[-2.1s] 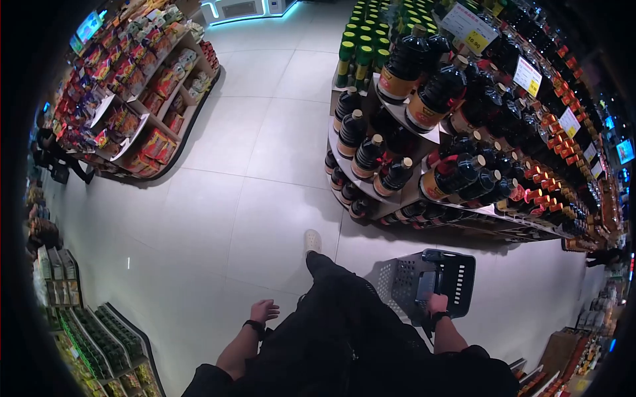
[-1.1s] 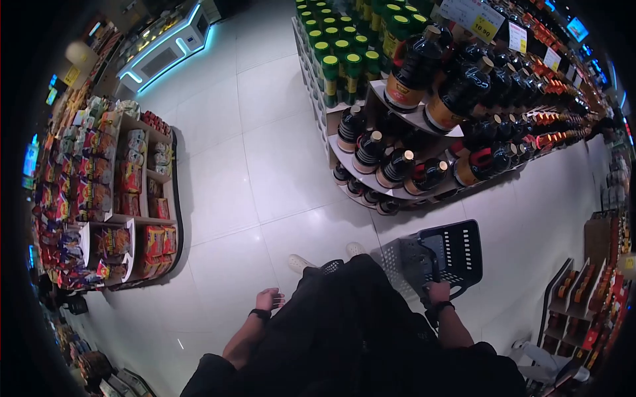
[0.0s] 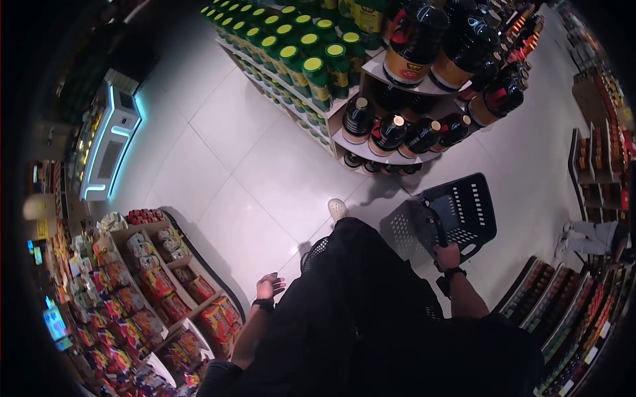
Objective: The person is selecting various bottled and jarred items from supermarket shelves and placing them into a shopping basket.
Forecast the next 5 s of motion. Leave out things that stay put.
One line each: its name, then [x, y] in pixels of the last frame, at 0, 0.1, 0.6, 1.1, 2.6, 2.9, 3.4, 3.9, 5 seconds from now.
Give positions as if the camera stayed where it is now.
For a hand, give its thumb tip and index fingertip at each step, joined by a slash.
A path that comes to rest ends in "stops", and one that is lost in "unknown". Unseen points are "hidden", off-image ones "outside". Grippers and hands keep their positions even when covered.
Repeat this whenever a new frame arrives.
dark plastic wheeled shopping basket: [455, 216] [452, 215] [433, 218] [398, 225] [387, 217] stops
large soy sauce jug with red handle: [414, 45] [414, 45] [414, 45] [414, 45] [421, 41] [422, 41] [397, 73] [274, 174] [231, 192]
left hand: [274, 276]/[277, 275] [268, 267]/[270, 265] [252, 223]/[255, 223] [217, 213]/[222, 214] [233, 131]/[239, 130] [236, 124]/[242, 121] [233, 119]/[250, 106] [187, 144]/[226, 156] [173, 193]/[161, 161]
right hand: [437, 248]/[439, 252] [433, 248]/[436, 251] [401, 257]/[406, 260] [355, 253]/[359, 256] [406, 27]/[459, 28] [409, 19]/[456, 17] [399, 45]/[430, 40] [261, 182]/[273, 159] [268, 203]/[253, 170]

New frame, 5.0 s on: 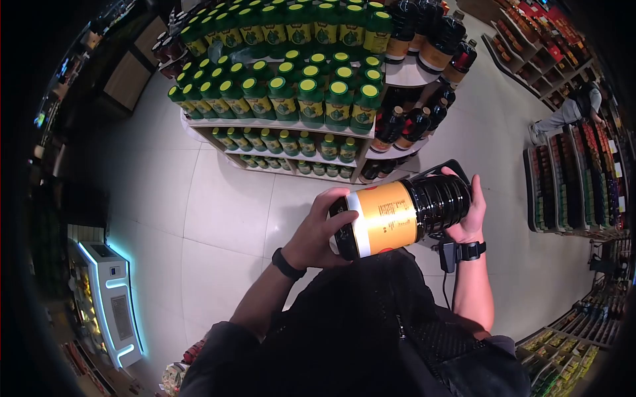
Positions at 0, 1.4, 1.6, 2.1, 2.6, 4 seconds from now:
large soy sauce jug with red handle: [399, 214] [402, 216] [400, 217] [397, 214] [446, 207] [417, 201]
left hand: [354, 254]/[358, 213] [367, 250]/[351, 184] [355, 242]/[355, 195] [361, 240]/[352, 180] [428, 210]/[419, 156] [347, 264]/[337, 271]
right hand: [476, 174]/[443, 167] [482, 199]/[457, 178] [481, 203]/[456, 178] [474, 192]/[444, 181] [508, 204]/[491, 190] [425, 186]/[428, 186]

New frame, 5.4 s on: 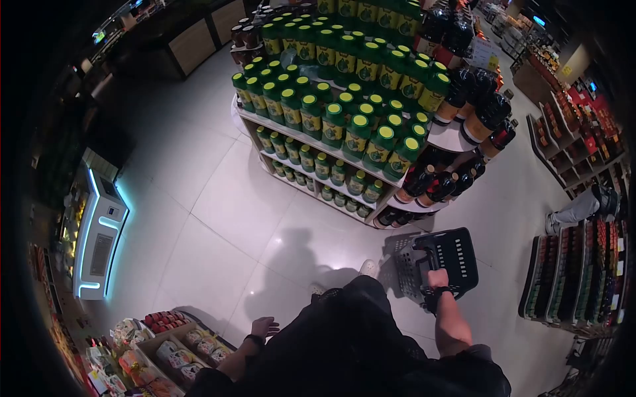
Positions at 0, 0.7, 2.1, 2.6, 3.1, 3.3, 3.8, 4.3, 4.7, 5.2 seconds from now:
dark plastic wheeled shopping basket: [444, 263] [431, 264] [360, 259] [345, 253] [353, 255] stops
green bottle with yellow label: hidden hidden [331, 52] [331, 52] [331, 52] [331, 52] [334, 56] [320, 47] [296, 80] [284, 86]
left hand: [272, 318]/[274, 317] [243, 314]/[245, 313] [202, 173]/[205, 176] [215, 150]/[219, 151] [309, 44]/[318, 34] [343, 37]/[342, 27] [351, 43]/[343, 35] [304, 17]/[310, 7] [265, 39]/[278, 25] unknown
right hand: [426, 273]/[430, 276] [411, 281]/[413, 284] [319, 252]/[321, 257] [299, 235]/[302, 239] [324, 121]/[327, 125] [319, 92]/[322, 94] [318, 98]/[320, 101] [330, 78]/[333, 77] [327, 72]/[322, 69] [296, 77]/[314, 69]

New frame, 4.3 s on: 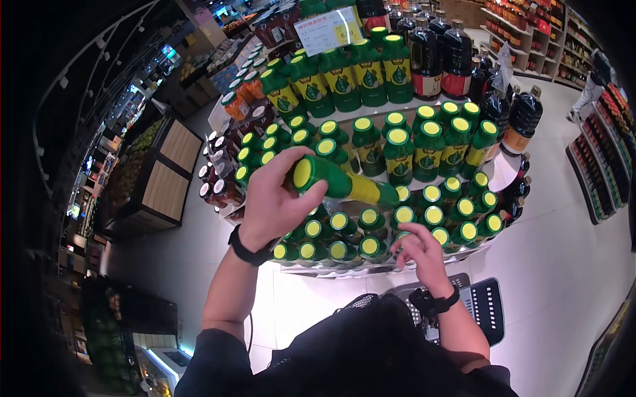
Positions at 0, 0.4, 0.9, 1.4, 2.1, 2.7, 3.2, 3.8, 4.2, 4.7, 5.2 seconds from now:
green bottle with yellow label: [346, 185] [345, 242] [334, 257] [327, 282] [304, 335] [353, 337] [451, 339] [486, 332] [450, 335] [436, 335] [438, 335]
left hand: [322, 186]/[310, 155] [293, 258]/[284, 213] unknown
right hand: [406, 239]/[400, 226] [405, 242]/[385, 229] [379, 283]/[381, 242] [362, 322]/[372, 275] [313, 387]/[335, 350] [400, 353]/[374, 368] [467, 347]/[473, 330] [497, 334]/[500, 330] [448, 337]/[452, 337] [434, 337]/[439, 335] [442, 341]/[443, 338]

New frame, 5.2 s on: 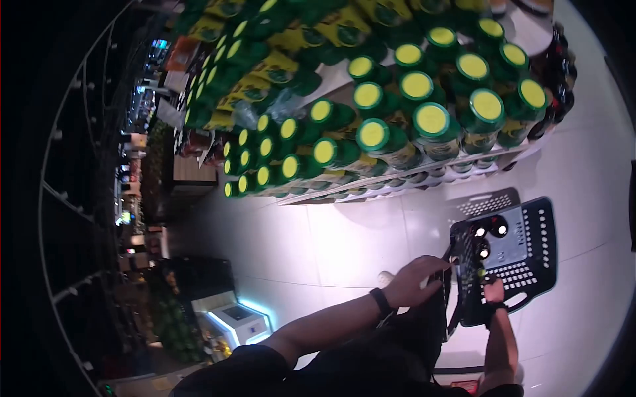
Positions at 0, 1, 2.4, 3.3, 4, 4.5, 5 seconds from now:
dark plastic wheeled shopping basket: [503, 258] [468, 276] [328, 270] [268, 253] [250, 231] [234, 210] [227, 195]
left hand: [438, 282]/[446, 265] [291, 329]/[295, 327] [229, 269]/[233, 269] [216, 237]/[219, 237] [206, 190]/[209, 190] [202, 172]/[204, 173] [201, 147]/[203, 147]
right hand: [484, 281]/[486, 277] [418, 299]/[422, 308] [293, 282]/[295, 285] [246, 260]/[250, 263] [233, 232]/[238, 236] [225, 210]/[228, 214] [221, 192]/[222, 195]

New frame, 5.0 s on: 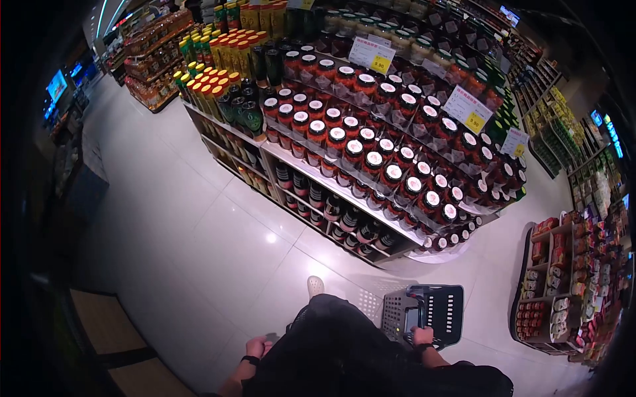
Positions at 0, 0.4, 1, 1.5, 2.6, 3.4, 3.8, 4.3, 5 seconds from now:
dark plastic wheeled shopping basket: [429, 316] [417, 305] [382, 290] [379, 280] [354, 280] stops
orange chili sauce jar with green lid: hidden hidden hidden [495, 100] [497, 98] [375, 125] [338, 149] [337, 155] [360, 181]
left hand: [266, 339]/[267, 338] [241, 276]/[244, 276] [225, 229]/[228, 230] [252, 205]/[255, 206] [338, 135]/[344, 131] [357, 99]/[375, 122] [324, 122]/[337, 143] [321, 127]/[335, 150] [334, 182]/[358, 151]
right hand: [415, 329]/[417, 330] [402, 315]/[407, 318] [355, 299]/[361, 303] [342, 285]/[350, 291] [496, 85]/[508, 94] [383, 97]/[386, 110] [350, 117]/[355, 153] [350, 122]/[353, 157] [366, 181]/[380, 168]

